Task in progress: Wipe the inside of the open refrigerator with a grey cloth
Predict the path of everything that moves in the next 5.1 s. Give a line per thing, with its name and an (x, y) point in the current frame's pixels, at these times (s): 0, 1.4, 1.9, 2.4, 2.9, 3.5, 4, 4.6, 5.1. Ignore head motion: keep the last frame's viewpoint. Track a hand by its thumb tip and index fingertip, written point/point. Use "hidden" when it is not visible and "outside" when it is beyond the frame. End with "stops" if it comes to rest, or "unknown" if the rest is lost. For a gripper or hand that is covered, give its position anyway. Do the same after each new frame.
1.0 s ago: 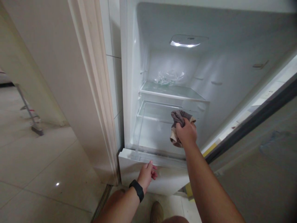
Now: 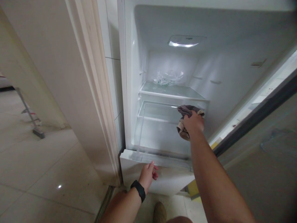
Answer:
grey and beige cloth: (187, 120) (180, 140) (181, 151) (172, 167) (165, 165) (163, 163) (150, 161) (149, 162) (178, 170)
right hand: (187, 115)/(190, 112) (178, 140)/(181, 136) (182, 144)/(182, 140) (172, 165)/(172, 158) (165, 167)/(165, 157) (161, 167)/(164, 157) (151, 168)/(151, 156) (151, 168)/(152, 157) (178, 170)/(182, 162)

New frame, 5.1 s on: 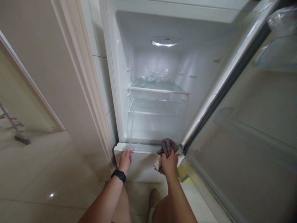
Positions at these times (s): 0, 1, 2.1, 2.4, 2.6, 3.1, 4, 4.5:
grey and beige cloth: (165, 153) (151, 103) (150, 123) (152, 126) (155, 127) (161, 128) (170, 127) (171, 145)
right hand: (165, 153)/(169, 147) (149, 107)/(151, 101) (152, 128)/(151, 123) (154, 131)/(153, 126) (157, 132)/(156, 127) (162, 132)/(162, 129) (168, 128)/(170, 124) (174, 139)/(179, 131)

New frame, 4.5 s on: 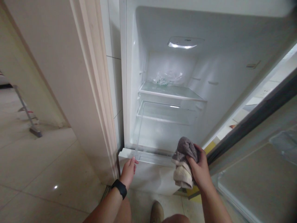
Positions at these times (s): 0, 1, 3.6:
grey and beige cloth: (184, 161) (182, 194) (148, 135)
clear plastic fridge drawer: (165, 133) (163, 131) (165, 115)
left hand: (134, 157)/(137, 164) (133, 152)/(132, 152) (128, 198)/(128, 199)
right hand: (189, 155)/(194, 145) (187, 181)/(182, 178) (145, 137)/(147, 135)

